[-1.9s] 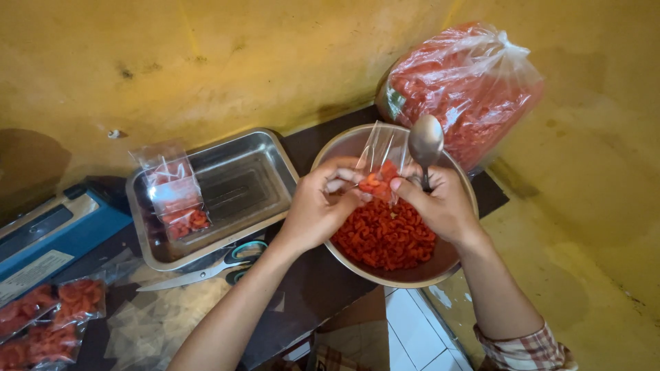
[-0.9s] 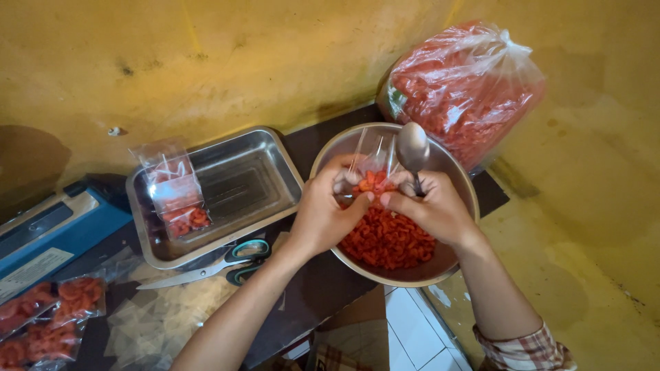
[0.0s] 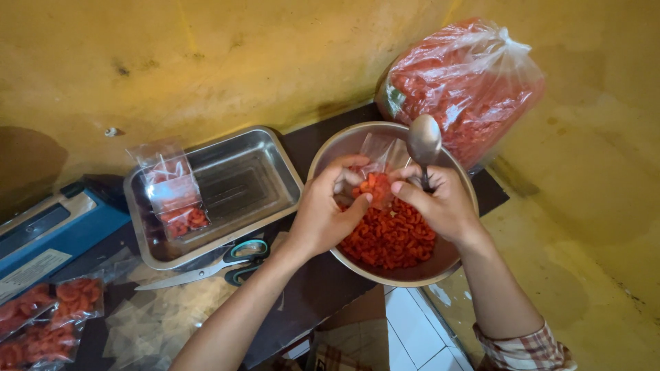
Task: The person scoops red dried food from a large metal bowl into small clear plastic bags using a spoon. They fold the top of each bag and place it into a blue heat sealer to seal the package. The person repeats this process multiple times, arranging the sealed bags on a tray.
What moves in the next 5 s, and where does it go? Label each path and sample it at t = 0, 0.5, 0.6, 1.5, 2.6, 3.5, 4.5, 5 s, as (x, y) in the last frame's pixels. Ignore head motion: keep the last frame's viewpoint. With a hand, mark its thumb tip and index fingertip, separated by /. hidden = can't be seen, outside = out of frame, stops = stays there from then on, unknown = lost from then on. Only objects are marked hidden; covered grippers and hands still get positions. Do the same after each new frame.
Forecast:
metal spoon: (425, 169) (424, 169) (413, 179) (417, 197) (404, 203) stops
small clear plastic bag of red food: (377, 176) (376, 176) (374, 177) (349, 167) (351, 178) (354, 181) (358, 180) (359, 179)
left hand: (368, 197)/(366, 160) (367, 195)/(365, 160) (367, 193)/(364, 159) (344, 171)/(340, 168) (367, 195)/(349, 146) (366, 200)/(354, 152) stops
right hand: (398, 187)/(391, 184) (389, 196)/(386, 181) (383, 211)/(383, 184) (411, 191)/(422, 195) (394, 204)/(404, 202) (400, 202)/(409, 203) (407, 198)/(413, 199) (396, 202)/(408, 202)

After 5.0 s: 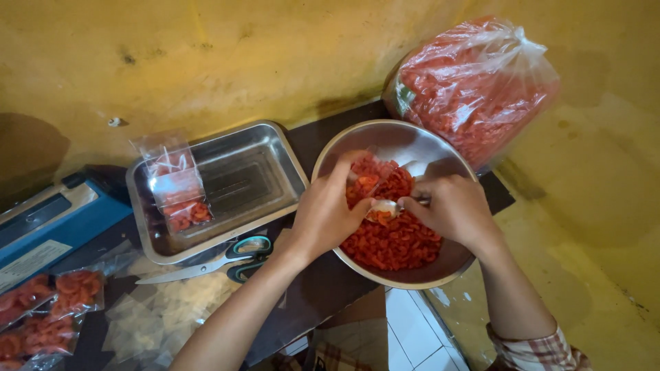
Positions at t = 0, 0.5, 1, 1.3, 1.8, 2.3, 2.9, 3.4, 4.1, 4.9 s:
metal spoon: (411, 205) (458, 170) (431, 168) (429, 162) (399, 215) (411, 209) (408, 215) (410, 216) (435, 169) (410, 217)
small clear plastic bag of red food: (366, 178) (376, 184) (377, 185) (372, 181) (361, 174) (361, 176) (369, 180) (371, 180) (383, 188) (271, 236)
left hand: (372, 201)/(364, 151) (374, 213)/(371, 161) (377, 215)/(367, 163) (379, 207)/(368, 157) (370, 193)/(356, 149) (369, 194)/(363, 152) (372, 200)/(366, 154) (372, 200)/(367, 153) (377, 212)/(375, 166) (287, 256)/(281, 211)
right hand: (402, 202)/(414, 203) (453, 168)/(465, 172) (428, 164)/(447, 168) (426, 160)/(443, 166) (388, 215)/(400, 211) (406, 207)/(416, 208) (400, 213)/(408, 210) (404, 213)/(417, 213) (433, 167)/(451, 168) (299, 212)/(298, 205)

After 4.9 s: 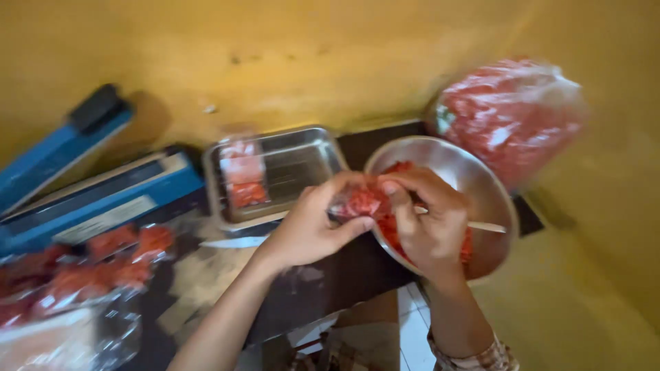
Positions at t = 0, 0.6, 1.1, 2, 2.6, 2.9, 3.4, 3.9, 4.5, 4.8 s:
small clear plastic bag of red food: (361, 200) (219, 196) (228, 201) (212, 227) (219, 226) (232, 221) (233, 216) stops
left hand: (370, 219)/(370, 182) (235, 210)/(228, 198) (237, 215)/(229, 196) (151, 193)/(151, 183) (198, 217)/(213, 202) (226, 215)/(227, 212) (228, 211)/(228, 206) (223, 211)/(228, 205) (221, 214)/(215, 194) (233, 216)/(230, 205)
right hand: (388, 182)/(388, 177) (240, 189)/(238, 170) (257, 194)/(256, 191) (226, 225)/(219, 220) (239, 218)/(237, 214) (245, 215)/(243, 195) (248, 207)/(244, 204) (247, 211)/(246, 202) (247, 207)/(247, 212) (247, 205)/(245, 205)

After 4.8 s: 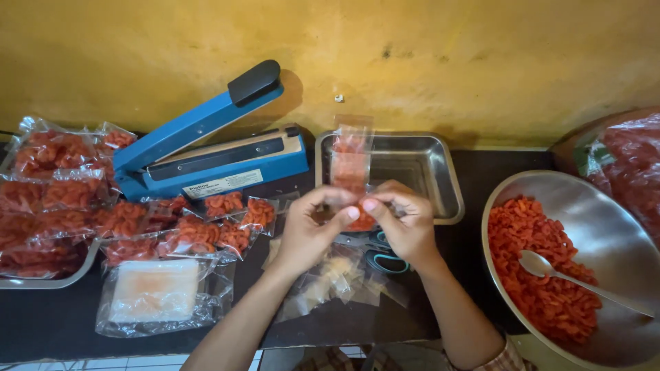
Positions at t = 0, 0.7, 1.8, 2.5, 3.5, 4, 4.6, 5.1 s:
small clear plastic bag of red food: (358, 213) (350, 208) (357, 200) (359, 198) (359, 192) stops
left hand: (354, 212)/(353, 200) (347, 207)/(346, 207) (344, 205)/(348, 197) (349, 206)/(348, 200) (352, 211)/(346, 190) (351, 211)/(350, 196) (344, 203)/(344, 181) (354, 213)/(346, 180)
right hand: (369, 205)/(366, 203) (361, 210)/(360, 205) (364, 203)/(361, 198) (366, 204)/(359, 198) (364, 211)/(360, 197) stops

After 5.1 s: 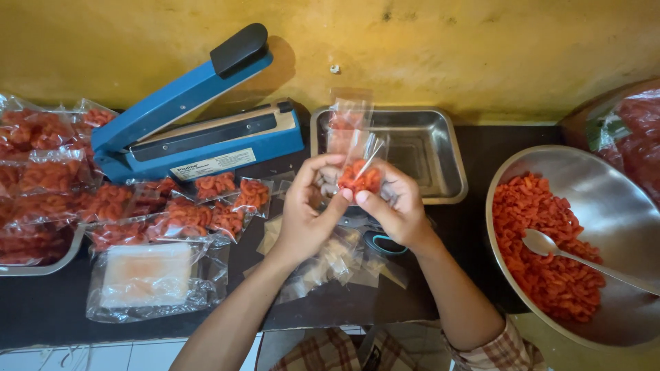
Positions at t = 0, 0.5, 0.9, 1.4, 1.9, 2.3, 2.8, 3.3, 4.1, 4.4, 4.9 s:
small clear plastic bag of red food: (360, 172) (352, 177) (355, 167) (351, 168) (356, 164) (348, 176) (348, 183) (341, 191) (349, 199) (347, 194) (348, 189)
left hand: (351, 193)/(342, 158) (339, 185)/(343, 175) (347, 190)/(342, 167) (339, 185)/(336, 168) (334, 180)/(338, 165) (345, 185)/(342, 171) (348, 188)/(347, 166) (306, 170)/(314, 159) (353, 203)/(351, 191) (337, 187)/(339, 189) (343, 190)/(343, 178)
right hand: (360, 195)/(353, 178) (356, 199)/(357, 176) (360, 192)/(353, 173) (356, 196)/(351, 173) (362, 185)/(358, 169) (368, 179)/(361, 168) (369, 178)/(364, 174) (362, 186)/(360, 182) (370, 184)/(366, 181) (358, 190)/(355, 186) (361, 182)/(362, 185)

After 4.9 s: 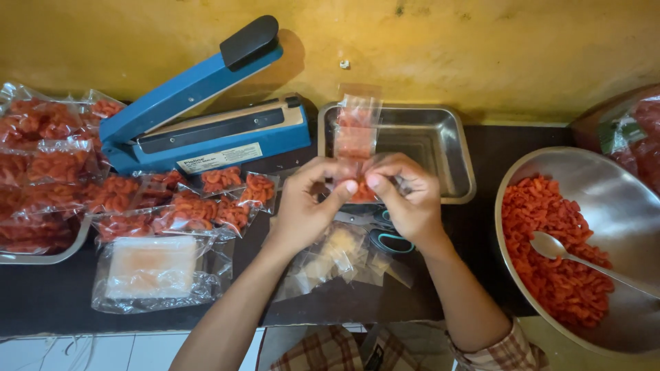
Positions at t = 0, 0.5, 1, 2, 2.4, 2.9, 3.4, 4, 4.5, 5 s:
small clear plastic bag of red food: (358, 184) (358, 192) (359, 189) (354, 169) (354, 180) (350, 187) (350, 172) (360, 167) stops
left hand: (353, 186)/(353, 174) (353, 186)/(351, 186) (355, 192)/(350, 189) (340, 173)/(330, 139) (342, 175)/(343, 161) (319, 165)/(346, 162) (351, 185)/(340, 149) (353, 183)/(347, 159) (347, 183)/(346, 161) (360, 191)/(348, 160)
right hand: (372, 178)/(373, 180) (366, 181)/(374, 183) (366, 184)/(367, 184) (371, 176)/(375, 153) (369, 177)/(366, 166) (363, 191)/(371, 187) (362, 187)/(361, 163) (377, 178)/(373, 170) (378, 180)/(375, 191) (368, 181)/(370, 186)

